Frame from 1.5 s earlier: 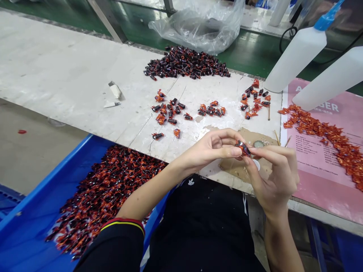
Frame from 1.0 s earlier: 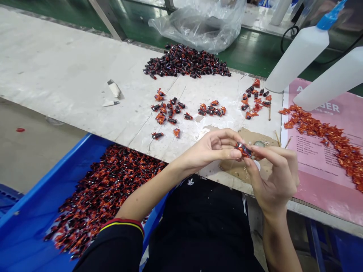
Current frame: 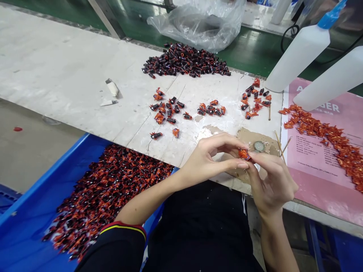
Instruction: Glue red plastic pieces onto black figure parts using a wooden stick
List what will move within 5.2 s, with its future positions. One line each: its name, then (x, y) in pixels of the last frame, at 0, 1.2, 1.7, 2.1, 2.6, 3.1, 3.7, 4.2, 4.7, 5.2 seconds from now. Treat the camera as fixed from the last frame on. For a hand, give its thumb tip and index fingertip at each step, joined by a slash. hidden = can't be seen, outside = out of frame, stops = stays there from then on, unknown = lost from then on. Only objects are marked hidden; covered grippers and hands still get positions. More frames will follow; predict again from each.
black and red figure part: (244, 155) (247, 152) (249, 153) (249, 149) (251, 162) (240, 184) (241, 188) (243, 178) (240, 193) (230, 175)
left hand: (247, 167)/(252, 154) (245, 156)/(249, 158) (247, 157)/(250, 159) (246, 160)/(254, 158) (239, 178)/(260, 173) (229, 195)/(245, 198) (233, 194)/(239, 194) (232, 181)/(239, 184) (247, 211)/(253, 193) (240, 182)/(239, 178)
right hand: (245, 160)/(248, 155) (243, 159)/(246, 156) (244, 159)/(249, 158) (247, 160)/(254, 155) (249, 171)/(233, 179) (234, 190)/(232, 201) (238, 194)/(228, 194) (240, 186)/(232, 177) (246, 192)/(234, 202) (235, 176)/(225, 187)

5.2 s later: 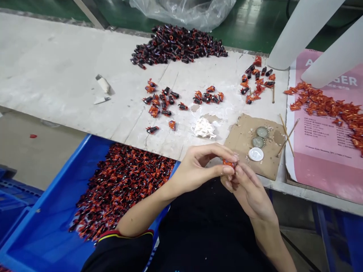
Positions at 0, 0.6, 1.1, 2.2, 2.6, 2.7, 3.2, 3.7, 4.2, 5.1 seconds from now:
black and red figure part: (229, 164) (227, 149) hidden hidden hidden hidden hidden hidden hidden hidden
long wooden glue stick: (286, 134) (286, 134) (286, 134) (295, 131) (286, 143) (288, 143) (286, 146) (283, 152) (256, 159) (242, 155)
left hand: (239, 172)/(239, 166) (228, 160)/(235, 158) (215, 147)/(221, 147) (216, 142)/(216, 143) (216, 142)/(216, 142) (216, 143)/(217, 142) (215, 142)/(217, 142) (216, 142)/(217, 144) stops
right hand: (235, 165)/(224, 177) (227, 160)/(223, 173) (259, 152)/(251, 150) (283, 132)/(287, 134) (275, 143)/(268, 140) (269, 145)/(265, 139) (265, 148)/(260, 146) (279, 149)/(274, 144) (239, 150)/(229, 146) (225, 149)/(224, 151)

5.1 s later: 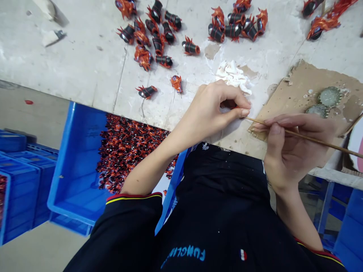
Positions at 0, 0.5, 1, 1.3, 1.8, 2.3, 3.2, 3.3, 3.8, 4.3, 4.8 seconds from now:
black and red figure part: hidden (240, 112) (239, 112) (239, 112) (243, 115) (280, 146) (297, 158) (304, 159) (303, 153) (301, 149) (299, 184)
long wooden glue stick: (306, 138) (307, 146) (306, 148) (290, 157) (353, 180) (326, 168) (332, 186) (336, 194) (334, 172) (335, 173) (329, 194)
left hand: (248, 112)/(249, 116) (242, 116)/(251, 115) (245, 116)/(250, 116) (246, 117)/(249, 116) (244, 122)/(253, 115) (278, 158)/(297, 145) (300, 168)/(312, 160) (306, 171)/(317, 162) (312, 163)/(323, 160) (312, 165)/(313, 152) (304, 192)/(319, 193)
right hand: (270, 125)/(272, 128) (263, 131)/(267, 136) (261, 132)/(267, 136) (253, 134)/(253, 140) (306, 145)/(304, 158) (276, 151)/(307, 143) (286, 160)/(319, 158) (292, 164)/(325, 158) (299, 153)/(314, 152) (304, 151)/(317, 144) (289, 179)/(294, 175)

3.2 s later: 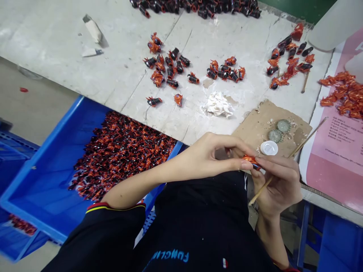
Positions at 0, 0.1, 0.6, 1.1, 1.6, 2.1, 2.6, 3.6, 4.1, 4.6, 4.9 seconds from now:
black and red figure part: (251, 161) (253, 161) (254, 157) (253, 155) (251, 181) (234, 198) (235, 173) (215, 220) (214, 227) stops
long wooden glue stick: (269, 181) (269, 185) (272, 172) (272, 172) (271, 190) (261, 208) (289, 141) hidden hidden hidden hidden
left hand: (252, 168)/(259, 163) (254, 170)/(260, 164) (257, 164)/(262, 162) (258, 165)/(259, 157) (251, 184)/(257, 182) (235, 211)/(235, 200) (237, 184)/(239, 174) (215, 218)/(217, 220) (213, 222)/(216, 229) (214, 225)/(213, 236) (214, 226)/(212, 238)
right hand: (247, 165)/(258, 159) (249, 167)/(261, 159) (254, 159)/(260, 157) (257, 158)/(260, 151) (248, 180)/(250, 175) (241, 203)/(238, 196) (299, 160)/(301, 132) (217, 221)/(219, 220) (217, 227)/(217, 228) (216, 229)/(215, 231) (215, 229)/(213, 231)

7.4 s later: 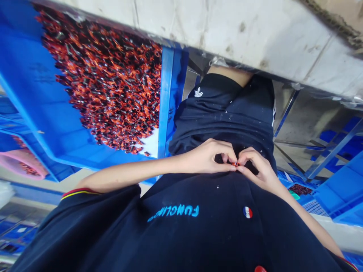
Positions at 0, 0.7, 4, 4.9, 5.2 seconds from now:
left hand: (237, 169)/(235, 169) (231, 164)/(234, 167) (241, 135)/(253, 137) unknown

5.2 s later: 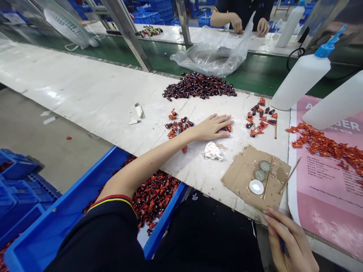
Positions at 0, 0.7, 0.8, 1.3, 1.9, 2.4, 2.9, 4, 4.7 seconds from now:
black and red figure part: (229, 128) (241, 172) (240, 181) (238, 184) (236, 189) (239, 185) (240, 186) (237, 180) (241, 182)
left hand: (229, 134)/(234, 123) (242, 177)/(251, 172) (241, 184)/(252, 180) (235, 191)/(248, 190) (232, 192)/(248, 186) (238, 191)/(246, 178) (239, 193)/(239, 183) (235, 190)/(237, 177) (234, 186)/(240, 179)
right hand: (269, 226)/(261, 220) (250, 189)/(248, 181) (246, 186)/(244, 181) (241, 189)/(241, 185) (237, 188)/(240, 182) (240, 185)/(239, 176) (244, 182)/(239, 183) (238, 184)/(240, 182) (238, 183)/(242, 182)

